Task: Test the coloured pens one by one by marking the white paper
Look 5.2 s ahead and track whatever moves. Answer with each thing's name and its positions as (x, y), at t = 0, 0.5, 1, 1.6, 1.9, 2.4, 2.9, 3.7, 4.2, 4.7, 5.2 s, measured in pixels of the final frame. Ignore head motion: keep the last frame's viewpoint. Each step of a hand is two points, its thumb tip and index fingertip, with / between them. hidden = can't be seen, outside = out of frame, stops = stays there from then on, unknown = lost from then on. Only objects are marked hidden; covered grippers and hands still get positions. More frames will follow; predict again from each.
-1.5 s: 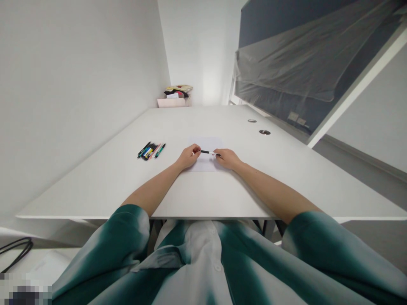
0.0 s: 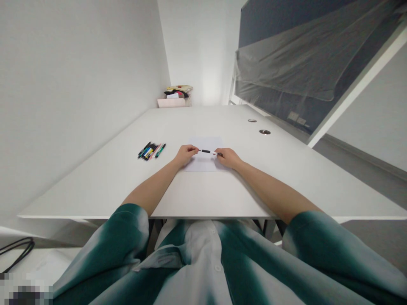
black and white pen: (211, 152) (225, 144) (212, 150) (212, 149) (212, 151) stops
thin pen ink refill: (200, 150) (193, 145) (203, 153) (209, 158) (211, 157) (209, 154) (207, 153) (207, 155) (209, 155) (213, 156) (213, 156)
left hand: (199, 151)/(199, 152) (189, 145)/(188, 147) (196, 153)/(197, 153) (200, 157)/(202, 157) (202, 157)/(204, 157) (200, 154)/(201, 154) (198, 152)/(199, 152) (202, 155)/(204, 155) (198, 156)/(198, 156) (194, 152)/(195, 150) (188, 153)/(188, 152)
right hand: (218, 156)/(213, 156) (230, 146)/(226, 148) (218, 151)/(215, 150) (219, 150)/(215, 149) (221, 153)/(216, 151) (219, 152)/(215, 151) (215, 155)/(212, 155) (210, 157)/(208, 158) (212, 156)/(211, 158) (223, 147)/(222, 151) (229, 150)/(227, 151)

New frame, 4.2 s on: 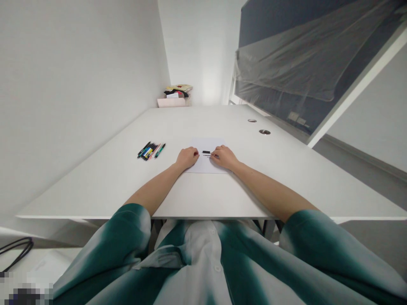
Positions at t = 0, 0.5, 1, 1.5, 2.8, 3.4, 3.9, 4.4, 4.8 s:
left hand: (198, 156)/(198, 156) (194, 152)/(195, 150) (188, 153)/(187, 152) (187, 153)/(187, 151) (204, 159)/(207, 159) (201, 156)/(202, 158) (201, 156)/(203, 158) (204, 157)/(207, 158) (198, 157)/(201, 153)
right hand: (212, 156)/(211, 158) (223, 147)/(222, 151) (229, 150)/(227, 151) (229, 150)/(227, 151) (214, 156)/(212, 157) (216, 155)/(214, 156) (214, 156)/(212, 157) stops

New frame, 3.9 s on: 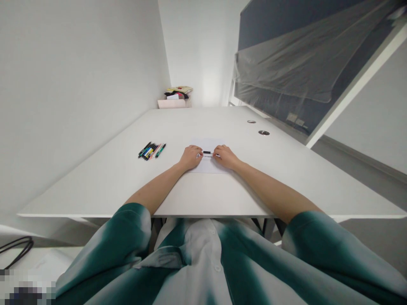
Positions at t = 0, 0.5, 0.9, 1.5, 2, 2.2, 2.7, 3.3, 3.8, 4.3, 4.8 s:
thin pen ink refill: (209, 156) (208, 156) (207, 156) (207, 156) (208, 155) (208, 155) (209, 154) (201, 151) (199, 150) (202, 152) hidden
left hand: (201, 156)/(203, 158) (204, 157)/(207, 158) (198, 157)/(201, 153) (202, 157)/(203, 156) (202, 157)/(206, 155) (203, 157)/(206, 155) (204, 156)/(206, 156) (194, 152)/(195, 153) (193, 152)/(194, 153) (195, 154)/(196, 154) (202, 155)/(203, 154)

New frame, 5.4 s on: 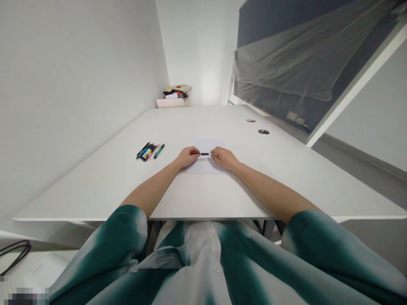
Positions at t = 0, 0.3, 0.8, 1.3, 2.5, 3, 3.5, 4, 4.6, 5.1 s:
black and white pen: (209, 154) (210, 155) (209, 155) (208, 155) (208, 155) (208, 155) (209, 154) (211, 154) (212, 147) (214, 143)
right hand: (212, 155)/(210, 155) (211, 158)/(210, 154) (211, 156)/(209, 156) (210, 157)/(209, 156) (210, 157)/(208, 158) (210, 156)/(209, 156) (210, 156)/(209, 155) (212, 155)/(209, 155) (222, 136)/(218, 142) (223, 133)/(212, 145)

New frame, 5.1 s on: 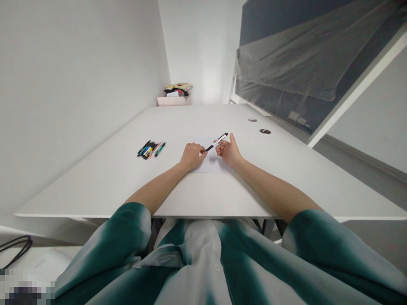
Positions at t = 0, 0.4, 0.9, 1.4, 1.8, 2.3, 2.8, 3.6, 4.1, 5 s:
black and white pen: (216, 142) (227, 143) (222, 146) (224, 144) (222, 146) (212, 148) (211, 148) (224, 149) (254, 145) (254, 146)
left hand: (206, 153)/(205, 155) (206, 160)/(203, 151) (205, 162)/(201, 154) (204, 162)/(201, 154) (207, 156)/(209, 156) (199, 155)/(200, 155) (197, 151)/(198, 151) (197, 153)/(197, 147) (196, 154)/(196, 150) (194, 158)/(196, 152)
right hand: (224, 132)/(214, 144) (214, 149)/(214, 150) (211, 153)/(212, 155) (213, 151)/(213, 153) (207, 152)/(208, 154) (223, 141)/(213, 145) (220, 144)/(216, 148) (226, 151)/(225, 152) (254, 149)/(255, 148) (255, 147)/(255, 146)

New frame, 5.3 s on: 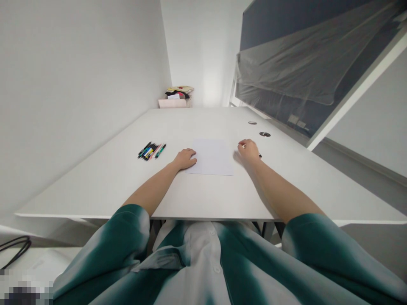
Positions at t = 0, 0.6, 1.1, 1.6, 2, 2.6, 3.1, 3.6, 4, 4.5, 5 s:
green pen with black grip: (161, 151) (161, 151) (161, 151) (159, 150) (168, 148) (201, 148) (209, 150) stops
left hand: (194, 159)/(195, 154) (193, 157)/(194, 153) (186, 150)/(181, 147) (171, 151)/(167, 147) (174, 152)/(176, 143) (195, 153)/(201, 144) (195, 151)/(198, 151) (195, 152)/(194, 151) (196, 153)/(194, 151) (195, 152)/(194, 151) (194, 149)/(194, 153)
right hand: (239, 146)/(238, 145) (221, 156)/(220, 153) (221, 154)/(221, 150) (221, 154)/(221, 151) (222, 154)/(221, 151) (211, 154)/(210, 149) (218, 150)/(217, 150) (219, 153)/(220, 151) (219, 153)/(220, 151) (220, 152)/(220, 152) (219, 148)/(221, 153)

